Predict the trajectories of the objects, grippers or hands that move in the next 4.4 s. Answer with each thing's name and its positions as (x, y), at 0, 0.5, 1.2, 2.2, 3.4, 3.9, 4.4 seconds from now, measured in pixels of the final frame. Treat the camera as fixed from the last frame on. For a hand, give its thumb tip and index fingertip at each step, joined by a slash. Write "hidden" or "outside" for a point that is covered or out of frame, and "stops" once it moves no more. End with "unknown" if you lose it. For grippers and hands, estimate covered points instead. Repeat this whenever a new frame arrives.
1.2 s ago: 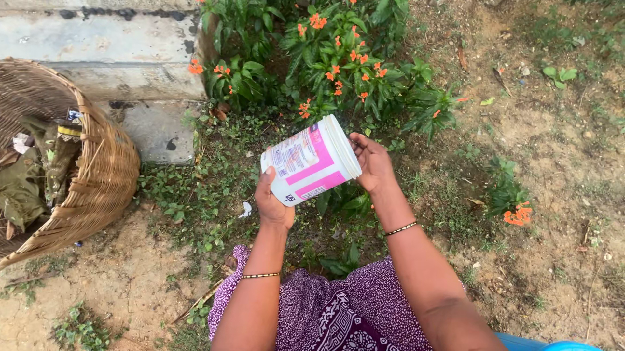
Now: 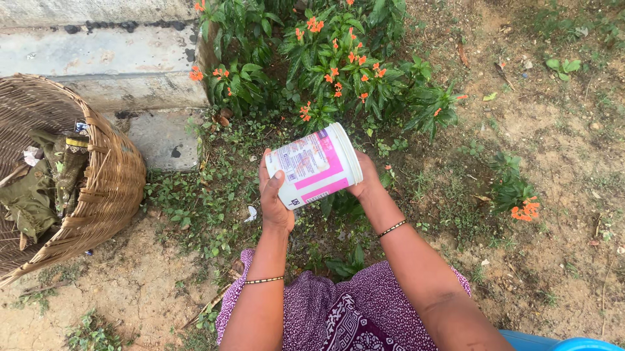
white and pink plastic tub: (313, 166) (314, 167) (309, 167) (300, 164) (315, 168) (306, 169) (312, 171)
left hand: (280, 176)/(268, 151) (283, 175)/(267, 150) (270, 176)/(272, 153) (253, 178)/(268, 157) (270, 176)/(283, 157) (263, 178)/(270, 156) (276, 180)/(269, 155)
right hand: (348, 150)/(335, 148) (352, 153)/(335, 151) (351, 153)/(339, 150) (376, 140)/(361, 138) (370, 148)/(365, 148) (356, 152)/(351, 152) (348, 160)/(334, 159)

